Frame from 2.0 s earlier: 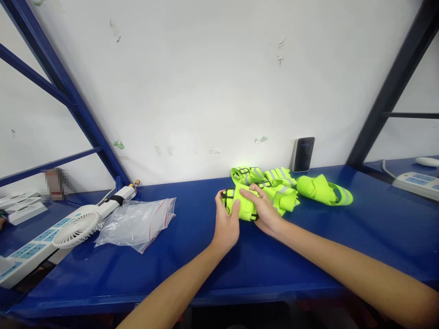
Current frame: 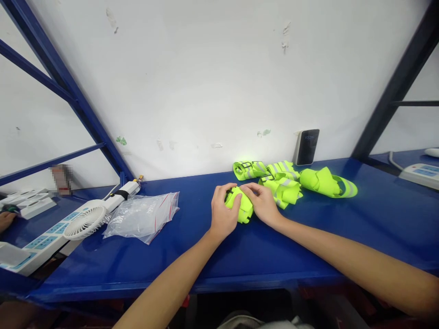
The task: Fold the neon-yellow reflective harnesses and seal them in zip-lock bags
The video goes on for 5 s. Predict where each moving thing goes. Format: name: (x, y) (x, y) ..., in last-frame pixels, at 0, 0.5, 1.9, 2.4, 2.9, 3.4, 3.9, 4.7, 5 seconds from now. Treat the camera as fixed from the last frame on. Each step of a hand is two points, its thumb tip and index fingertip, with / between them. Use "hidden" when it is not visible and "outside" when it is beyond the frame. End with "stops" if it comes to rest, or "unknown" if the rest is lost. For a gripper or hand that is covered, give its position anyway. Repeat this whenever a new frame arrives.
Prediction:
neon-yellow reflective harness: (240, 205) (231, 200) (230, 201) (230, 200) (238, 194) (239, 192) (242, 197) (248, 195) (249, 192)
clear zip-lock bag: (145, 215) (145, 215) (145, 215) (149, 211) (201, 183) (210, 181) (221, 169) (212, 180) (214, 175)
left hand: (237, 195)/(236, 186) (215, 187)/(218, 177) (235, 212)/(230, 186) (157, 208)/(148, 215) (222, 185)/(223, 188) (224, 187)/(226, 192) (229, 187)/(231, 185) (244, 202)/(246, 188) (235, 199)/(243, 175)
right hand: (242, 187)/(239, 192) (233, 205)/(230, 187) (235, 211)/(229, 199) (234, 203)/(229, 196) (242, 192)/(236, 187) (242, 190)/(240, 187) (242, 193)/(237, 190) (246, 189)/(247, 193) (248, 185)/(246, 184)

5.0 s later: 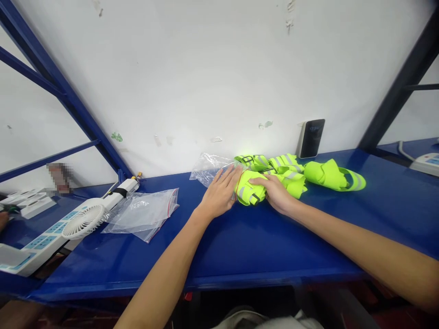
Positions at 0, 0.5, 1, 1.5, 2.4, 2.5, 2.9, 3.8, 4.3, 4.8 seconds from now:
neon-yellow reflective harness: (250, 187) (251, 192) (248, 190) (247, 190) (246, 191) (246, 190) (244, 191) (238, 193) (238, 192) (229, 189)
clear zip-lock bag: (213, 171) (213, 179) (210, 172) (212, 171) (214, 182) (215, 182) (218, 184) (222, 189) (222, 188) (216, 188)
left hand: (235, 195)/(243, 170) (237, 198)/(246, 177) (232, 192)/(244, 175) (229, 190)/(241, 173) (232, 197)/(243, 176) (233, 197)/(242, 176) (237, 198)/(247, 180) (239, 199)/(243, 182) (238, 198)/(243, 182) (232, 192)/(237, 178)
right hand: (249, 181)/(246, 179) (250, 181)/(246, 181) (248, 181)/(242, 178) (245, 184)/(237, 181) (242, 187)/(244, 182) (242, 185)/(248, 179) (246, 186)/(251, 180) (247, 192)/(242, 189) (249, 191)/(241, 186) (249, 201)/(232, 185)

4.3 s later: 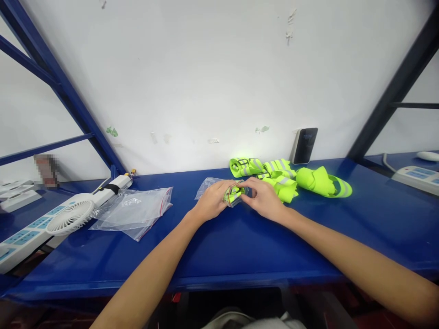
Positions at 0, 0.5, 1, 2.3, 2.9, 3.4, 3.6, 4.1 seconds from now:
neon-yellow reflective harness: (232, 194) (223, 190) (211, 188) (228, 195) (227, 198) (231, 216) (235, 217) (242, 224)
clear zip-lock bag: (216, 189) (212, 189) (214, 190) (227, 188) (230, 191) (229, 210) (234, 211) (241, 221)
left hand: (232, 199)/(238, 184) (226, 194)/(232, 180) (232, 202)/(244, 194) (221, 181)/(227, 176) (223, 182)/(230, 177) (217, 179)/(229, 185) (216, 178)/(225, 185) (228, 189)/(227, 195)
right hand: (242, 194)/(235, 188) (242, 204)/(226, 186) (240, 213)/(235, 211) (235, 192)/(235, 182) (238, 188)/(240, 190) (244, 179)/(242, 184) (242, 182)/(245, 183) (245, 196)/(238, 190)

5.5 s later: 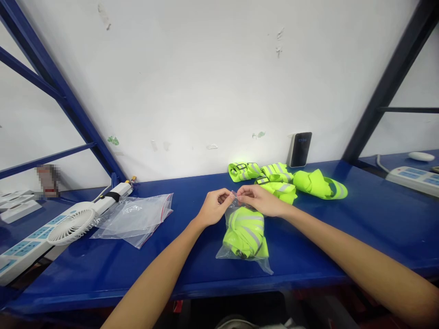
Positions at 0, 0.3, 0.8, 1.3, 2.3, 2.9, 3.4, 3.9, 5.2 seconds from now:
neon-yellow reflective harness: (246, 233) (245, 234) (243, 238) (227, 235) (168, 161) (163, 184) stops
clear zip-lock bag: (244, 232) (244, 233) (243, 237) (226, 231) (160, 155) (165, 184) stops
neon-yellow reflective harness: (280, 191) (280, 191) (280, 191) (280, 191) (280, 191) (280, 191) (248, 198) (217, 217) (236, 209)
left hand: (236, 196)/(236, 201) (237, 197)/(237, 202) (237, 199)/(235, 206) (221, 193)/(219, 202) (144, 141)/(147, 146) (189, 186)/(190, 187) (216, 191)/(226, 189) (214, 197)/(217, 194) (227, 193)/(215, 209)
right hand: (236, 198)/(237, 201) (236, 198)/(236, 203) (234, 201)/(236, 207) (233, 201)/(238, 208) (263, 165)/(282, 177) (284, 182)/(289, 186) (252, 218)/(242, 196) (241, 223)/(228, 201) (253, 181)/(246, 182)

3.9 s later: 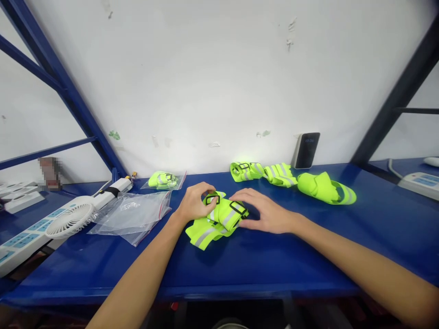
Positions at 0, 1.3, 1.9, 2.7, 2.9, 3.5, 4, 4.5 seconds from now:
neon-yellow reflective harness: (217, 219) (237, 211) (246, 200) (246, 245) (254, 258) (244, 257) (242, 255) (249, 259)
left hand: (215, 197)/(218, 194) (228, 194)/(215, 210) (245, 214)/(248, 195) (227, 199)/(226, 177) (230, 200)/(231, 190) (221, 183)/(230, 192) (227, 194)/(222, 174) (229, 198)/(231, 183)
right hand: (242, 226)/(230, 203) (256, 183)/(249, 183) (260, 179)/(257, 179) (250, 188)/(243, 187) (247, 188)/(236, 189) (246, 198)/(242, 190) (247, 186)/(245, 181) (251, 183)/(245, 183)

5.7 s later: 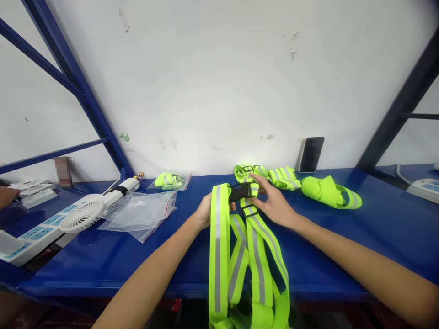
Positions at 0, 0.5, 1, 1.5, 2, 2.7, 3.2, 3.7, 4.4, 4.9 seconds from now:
neon-yellow reflective harness: (245, 251) (244, 254) (247, 253) (251, 243) (277, 248) (254, 249) (262, 242) (263, 235) (258, 251) (259, 252)
left hand: (223, 193)/(230, 201) (222, 187)/(235, 194) (223, 196)/(229, 191) (226, 203)/(236, 205) (240, 193)/(253, 184) (237, 181)/(239, 177) (237, 182)/(228, 155) (225, 178)/(233, 159) (241, 190)/(235, 189) (240, 190)/(239, 193)
right hand: (251, 198)/(249, 174) (252, 195)/(247, 188) (254, 187)/(253, 189) (261, 183)/(259, 187) (272, 176)/(261, 187) (266, 175)/(261, 184) (260, 177)/(254, 182) (257, 165)/(246, 171) (253, 189)/(247, 180) (247, 192)/(247, 183)

